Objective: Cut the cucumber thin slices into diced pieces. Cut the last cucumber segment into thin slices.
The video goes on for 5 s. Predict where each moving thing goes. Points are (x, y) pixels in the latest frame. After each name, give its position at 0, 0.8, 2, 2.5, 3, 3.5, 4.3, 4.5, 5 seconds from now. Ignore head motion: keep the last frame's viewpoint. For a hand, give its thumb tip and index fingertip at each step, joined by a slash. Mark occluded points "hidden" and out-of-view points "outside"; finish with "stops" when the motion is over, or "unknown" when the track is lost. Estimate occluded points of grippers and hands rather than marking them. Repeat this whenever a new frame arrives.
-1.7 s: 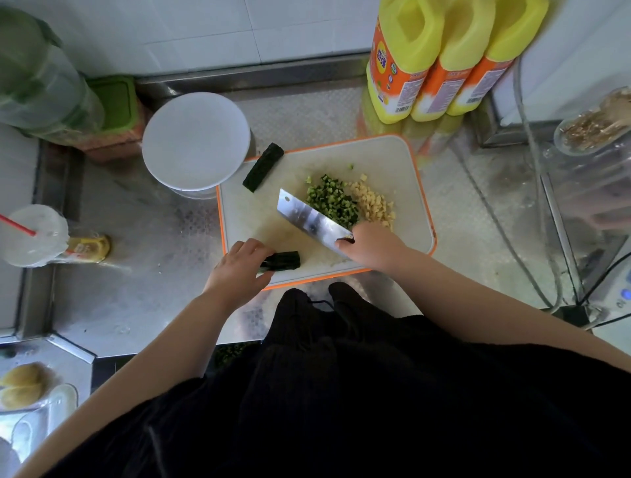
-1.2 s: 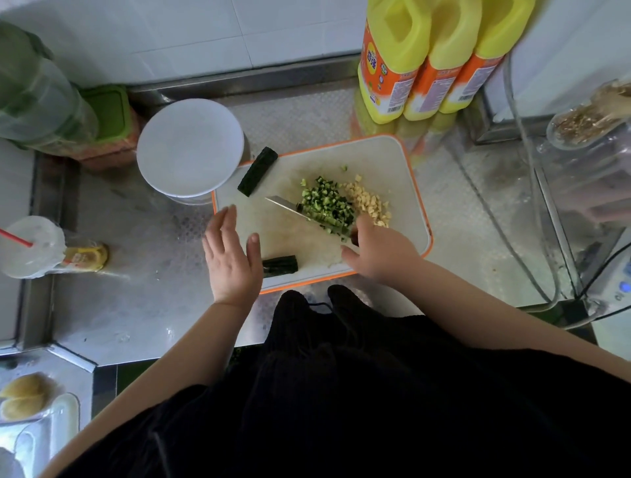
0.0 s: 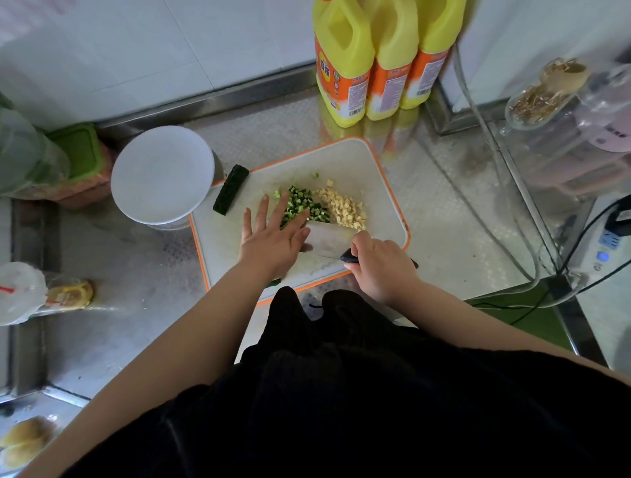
steel cleaver with black handle: (330, 241) (331, 225) (278, 250) (277, 246) (272, 248) (268, 245) (261, 251) (262, 251) (267, 242)
bundle of sliced cucumber: (273, 282) (273, 282) (273, 265) (277, 266) (270, 264) (268, 263) stops
left hand: (305, 226)/(306, 207) (274, 210)/(277, 189) (263, 274)/(259, 258) (294, 283)/(273, 266) (284, 277)/(267, 262) (274, 266)/(271, 263) stops
right hand: (351, 269)/(361, 255) (366, 262)/(382, 250) (311, 258)/(327, 266) (312, 259)/(325, 265) (307, 259)/(317, 259) (304, 257)/(317, 262) (311, 265)/(308, 269) (313, 266)/(310, 270) (298, 259)/(313, 263)

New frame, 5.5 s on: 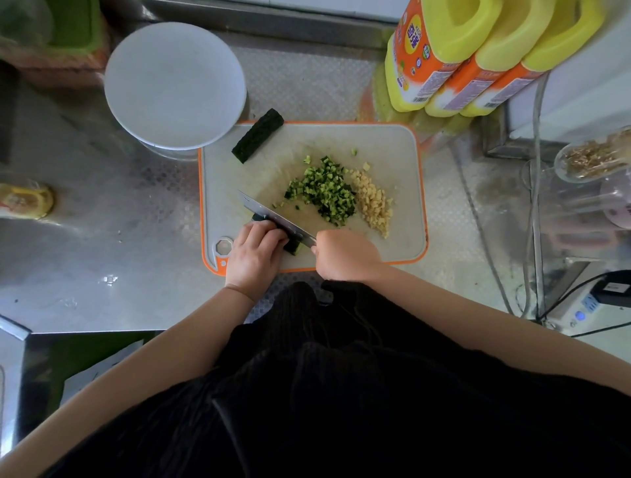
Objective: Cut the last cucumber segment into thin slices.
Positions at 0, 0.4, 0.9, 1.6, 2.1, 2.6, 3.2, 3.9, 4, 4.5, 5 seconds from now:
steel cleaver with black handle: (280, 221) (279, 223) (284, 212) (272, 218) (277, 217) (275, 217) (270, 217) (279, 214) (281, 214) (273, 218) (268, 216)
left hand: (281, 235)/(279, 232) (281, 234)/(278, 233) (277, 234)/(276, 233) (276, 233)/(275, 232) (277, 234)/(277, 233) (274, 236)/(275, 234) (274, 236)/(275, 234) (274, 236)/(276, 234) (274, 236)/(275, 233) (272, 239)/(275, 237) (269, 240)/(274, 236)
right hand: (326, 251)/(327, 256) (327, 253)/(325, 258) (313, 241)/(328, 251) (321, 247)/(324, 257) (315, 249)/(323, 254) (309, 242)/(321, 250) (316, 250)/(320, 255) (309, 245)/(321, 251) (308, 242)/(321, 249) (307, 247)/(316, 254) (314, 250)/(317, 255)

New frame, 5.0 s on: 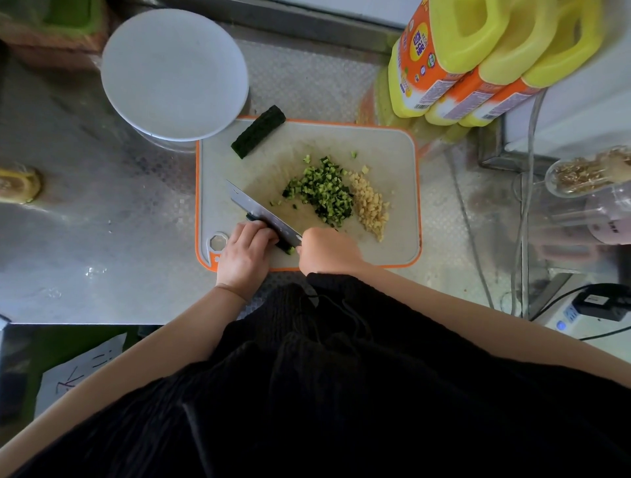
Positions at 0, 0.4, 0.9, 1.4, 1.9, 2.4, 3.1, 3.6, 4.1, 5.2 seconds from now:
steel cleaver with black handle: (266, 214) (267, 216) (274, 213) (274, 219) (270, 223) (265, 214) (294, 204) (290, 205) (273, 216) (269, 219)
right hand: (310, 250)/(313, 256) (309, 252)/(311, 258) (302, 246)/(314, 250) (303, 249)/(316, 256) (310, 254)/(315, 261) (295, 239)/(311, 245) (317, 237)/(327, 237) (316, 234)/(326, 233) (304, 235)/(322, 239) (302, 239)/(317, 249)

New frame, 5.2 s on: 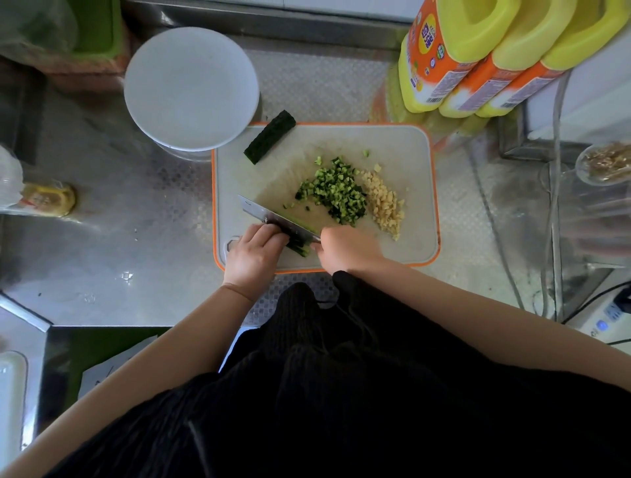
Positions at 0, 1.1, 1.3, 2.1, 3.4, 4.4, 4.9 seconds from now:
steel cleaver with black handle: (282, 222) (288, 211) (284, 214) (283, 219) (304, 249) (298, 258) (329, 206)
left hand: (275, 244)/(282, 235) (281, 236)/(279, 230) (280, 233)/(278, 228) (277, 236)/(278, 233) (294, 230)/(285, 235) (305, 228)/(277, 248) (281, 217)/(281, 195)
right hand: (315, 240)/(331, 249) (320, 231)/(341, 240) (317, 233)/(338, 241) (319, 234)/(340, 246) (327, 260)/(335, 249) (315, 267)/(326, 246) (358, 239)/(366, 235)

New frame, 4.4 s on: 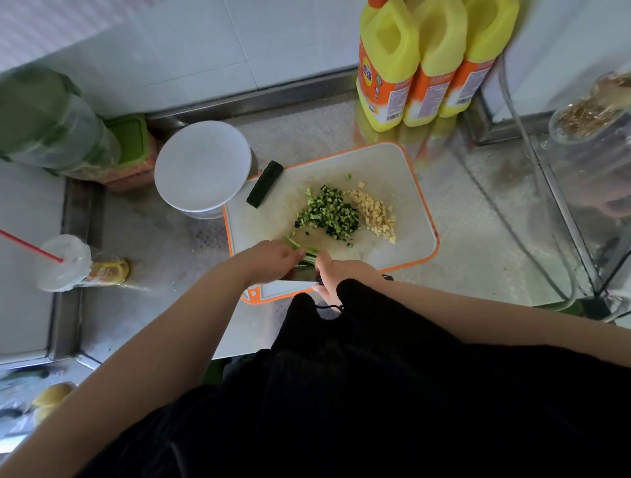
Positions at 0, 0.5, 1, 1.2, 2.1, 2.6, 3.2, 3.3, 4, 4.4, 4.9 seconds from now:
steel cleaver with black handle: (301, 274) (318, 224) (313, 213) (308, 214) (307, 230) (305, 232) (305, 233) (305, 232) (293, 231) (301, 223) (292, 235)
bundle of sliced cucumber: (299, 254) (293, 255) (298, 257) (296, 251) (287, 251) (284, 256) (290, 250) (291, 249) (291, 245) (294, 250) (292, 251)
left hand: (303, 248)/(284, 271) (279, 242)/(275, 224) (307, 267)/(301, 245) (303, 260)/(285, 252) (295, 261)/(274, 239) (285, 284)/(270, 245) (300, 255)/(281, 234) (298, 253)/(282, 234) (298, 247)/(294, 250) stops
right hand: (316, 279)/(325, 259) (349, 246)/(357, 242) (344, 240)/(353, 235) (340, 240)/(349, 236) (335, 246)/(344, 247) (334, 248)/(343, 250) (332, 250)/(342, 251) (331, 250)/(341, 251) (332, 249)/(336, 255) (327, 243)/(343, 251) (333, 254)/(335, 261)

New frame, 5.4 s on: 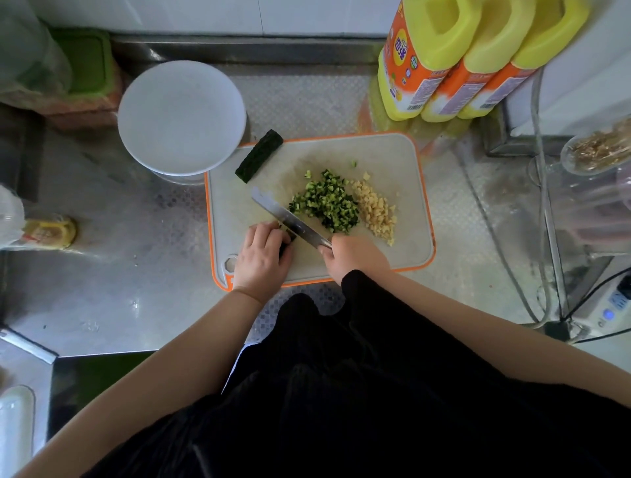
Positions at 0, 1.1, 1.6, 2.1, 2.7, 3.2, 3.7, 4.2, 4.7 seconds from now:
steel cleaver with black handle: (291, 220) (282, 227) (293, 216) (280, 232) (283, 223) (270, 235) (279, 229) (270, 237) (270, 235)
bundle of sliced cucumber: (282, 240) (276, 247) (277, 249) (273, 249) (274, 250) (271, 252) stops
left hand: (287, 241)/(281, 240) (283, 245)/(279, 245) (283, 245)/(278, 245) (281, 247)/(276, 248) (278, 252)/(274, 252) (277, 252)/(273, 252) (274, 253)/(271, 253) stops
right hand: (322, 242)/(335, 253) (314, 247)/(327, 259) (318, 245)/(331, 257) (315, 253)/(323, 260) (314, 247)/(327, 260) (314, 263)/(314, 264) (308, 250)/(321, 261) (304, 259)/(312, 265) (301, 256)/(315, 264)

